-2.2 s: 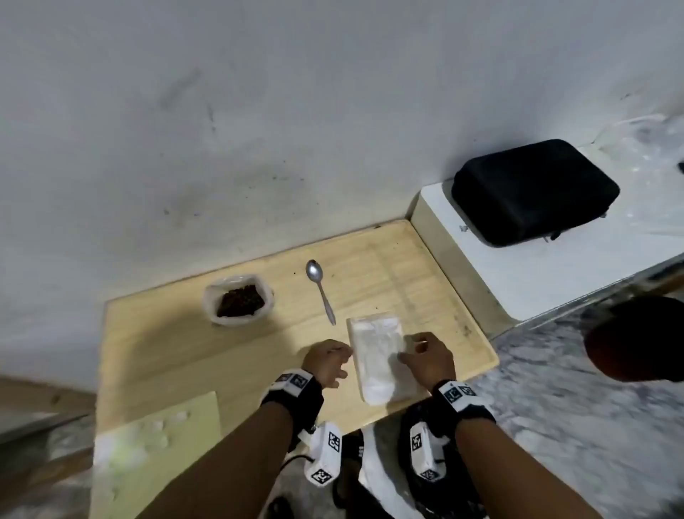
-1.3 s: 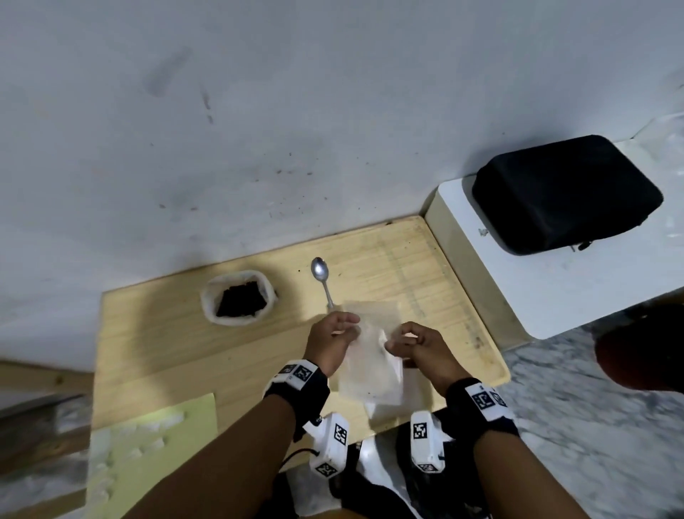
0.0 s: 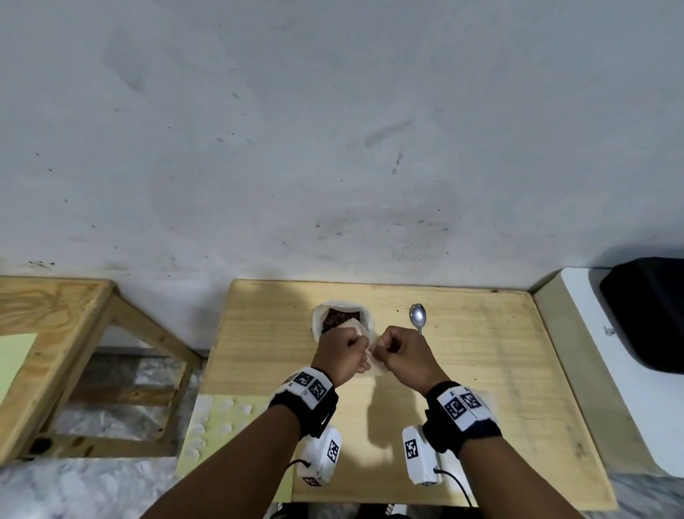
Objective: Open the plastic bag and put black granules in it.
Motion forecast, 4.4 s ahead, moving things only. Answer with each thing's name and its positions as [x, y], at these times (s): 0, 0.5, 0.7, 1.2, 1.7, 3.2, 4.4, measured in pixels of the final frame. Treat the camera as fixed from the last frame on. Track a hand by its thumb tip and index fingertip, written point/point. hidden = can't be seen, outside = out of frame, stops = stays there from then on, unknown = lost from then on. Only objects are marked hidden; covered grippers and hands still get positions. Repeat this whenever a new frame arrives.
clear zip plastic bag: [366, 348] [372, 347] [376, 359] [370, 359] [358, 349] [317, 357] [318, 347]
metal spoon: [419, 321] [419, 321] [419, 321] [419, 321] [420, 328] [376, 315] [381, 322]
left hand: [360, 340]/[359, 358] [389, 383]/[361, 307] [378, 389]/[372, 315] [376, 385]/[370, 328] [370, 364]/[354, 327] [338, 346]/[323, 327] [331, 354]/[323, 325]
right hand: [375, 351]/[379, 355] [384, 348]/[381, 340] [380, 357]/[372, 348] [377, 360]/[374, 352] [418, 353]/[423, 357] [382, 315]/[390, 323] [387, 320]/[398, 324]

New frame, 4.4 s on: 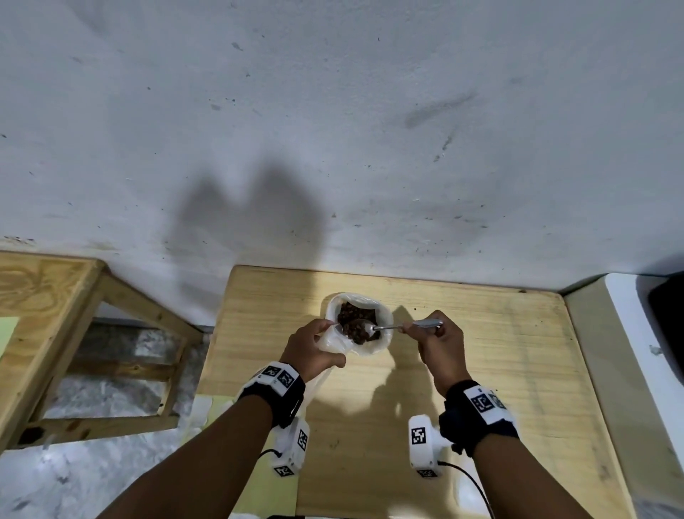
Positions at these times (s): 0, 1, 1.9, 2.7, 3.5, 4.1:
metal spoon: [400, 326] [395, 311] [384, 321] [382, 325] [389, 333] [379, 327]
left hand: [344, 363]/[334, 326] [344, 342]/[323, 340] [343, 343]/[338, 328] [349, 353]/[336, 321] stops
right hand: [408, 328]/[421, 334] [404, 318]/[411, 327] [390, 330]/[405, 337] [387, 328]/[407, 336] [396, 338]/[409, 347] [384, 336]/[398, 341]

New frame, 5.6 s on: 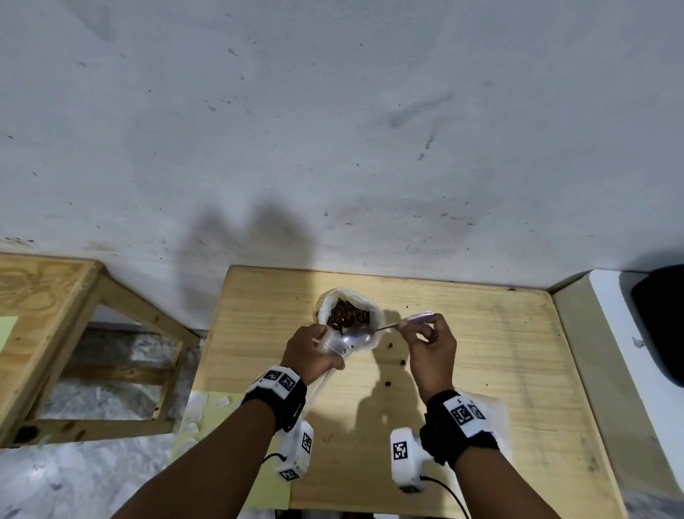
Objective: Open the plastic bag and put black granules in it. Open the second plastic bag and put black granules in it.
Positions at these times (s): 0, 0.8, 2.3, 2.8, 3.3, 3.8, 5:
clear zip plastic bag: [332, 351] [340, 341] [351, 354] [348, 353] [351, 382] [345, 435] [344, 447]
clear zip plastic bag: [494, 430] [494, 430] [494, 430] [494, 430] [494, 430] [494, 430] [468, 444]
metal spoon: [390, 326] hidden hidden hidden hidden [373, 340] [373, 340]
left hand: [346, 365]/[333, 333] [356, 354]/[336, 304] [341, 322]/[339, 339] [327, 314]/[330, 321] [329, 378]/[333, 348] [328, 439]/[335, 414] [465, 440]/[459, 430]
right hand: [402, 329]/[411, 329] [366, 324]/[362, 313] [373, 328]/[385, 334] [362, 352]/[366, 341] [365, 374]/[367, 349] [362, 451]/[361, 409] [496, 455]/[510, 451]

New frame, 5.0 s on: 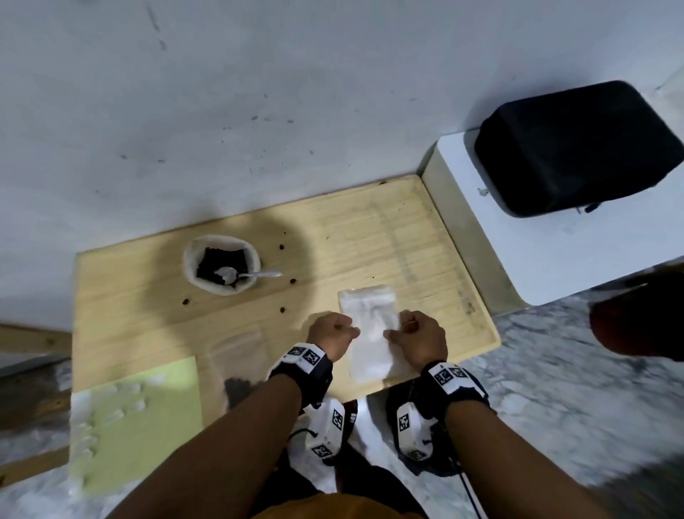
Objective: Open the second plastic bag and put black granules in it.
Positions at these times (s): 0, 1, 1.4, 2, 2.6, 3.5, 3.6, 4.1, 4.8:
clear zip plastic bag: [373, 334] [278, 313] [178, 294] [167, 302] [186, 306] [171, 315] [168, 313] [147, 315] [188, 277]
metal spoon: [248, 275] [248, 275] [248, 275] [248, 275] [248, 275] [248, 275] [248, 275] [248, 275] [243, 246]
left hand: [357, 331]/[353, 324] [260, 317]/[267, 310] [199, 286]/[189, 313] [171, 296]/[165, 321] [219, 339]/[188, 263] [210, 342]/[187, 277] [205, 336]/[184, 279] [181, 322]/[166, 291] [213, 282]/[198, 261]
right hand: [386, 332]/[399, 324] [301, 322]/[297, 317] [194, 312]/[203, 309] [194, 303]/[202, 306] [217, 293]/[206, 294] [205, 308]/[183, 304] [203, 304]/[188, 301] [241, 271]/[251, 258] [248, 245]/[259, 248]

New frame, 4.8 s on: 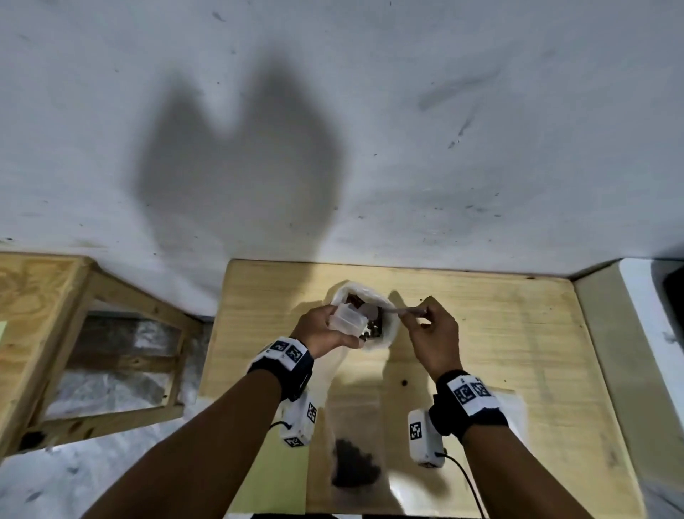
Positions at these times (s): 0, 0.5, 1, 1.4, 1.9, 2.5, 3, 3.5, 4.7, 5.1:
metal spoon: [393, 310] [393, 321] [386, 319] [407, 315] [401, 305] [382, 330] [390, 321] [396, 315] [378, 329] [397, 318]
left hand: [362, 342]/[342, 307] [360, 347]/[340, 310] [354, 352]/[335, 308] [352, 354]/[334, 305] [353, 352]/[334, 306] [359, 357]/[339, 310] stops
right hand: [403, 315]/[416, 324] [394, 325]/[405, 338] [393, 323]/[407, 333] [423, 320]/[438, 330] [412, 307]/[427, 318] [380, 332]/[398, 345] [399, 329]/[417, 338] [409, 318]/[428, 330] [380, 337]/[399, 345] [415, 331]/[437, 341]

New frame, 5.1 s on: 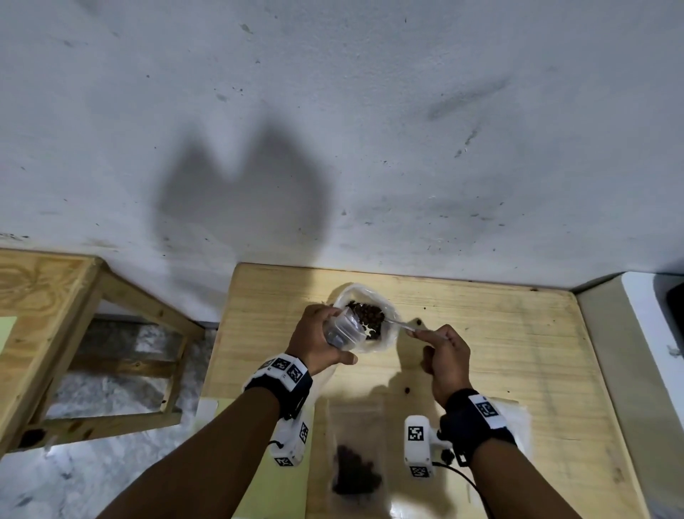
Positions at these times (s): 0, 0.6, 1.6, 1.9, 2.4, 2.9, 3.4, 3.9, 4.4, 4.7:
clear zip plastic bag: [341, 336] [351, 357] [347, 338] [357, 336] [355, 356] [358, 351] [362, 353] [362, 355] [353, 352] [355, 368]
metal spoon: [401, 324] [409, 351] [391, 328] hidden hidden hidden hidden hidden [403, 330] [403, 330]
left hand: [357, 362]/[339, 312] [364, 384]/[348, 335] [358, 363]/[338, 330] [364, 361]/[351, 335] [352, 335]/[362, 323] [345, 316]/[355, 307] [350, 320]/[354, 319] [343, 315]/[346, 329] [328, 312]/[324, 307] [337, 369]/[338, 352]
right hand: [418, 338]/[441, 347] [427, 358]/[451, 370] [405, 337]/[412, 329] [373, 340]/[374, 308] [376, 330]/[382, 319] [378, 319]/[379, 319] [377, 325]/[389, 299] [386, 321]/[403, 335] [373, 356]/[373, 345] [371, 374]/[369, 347]

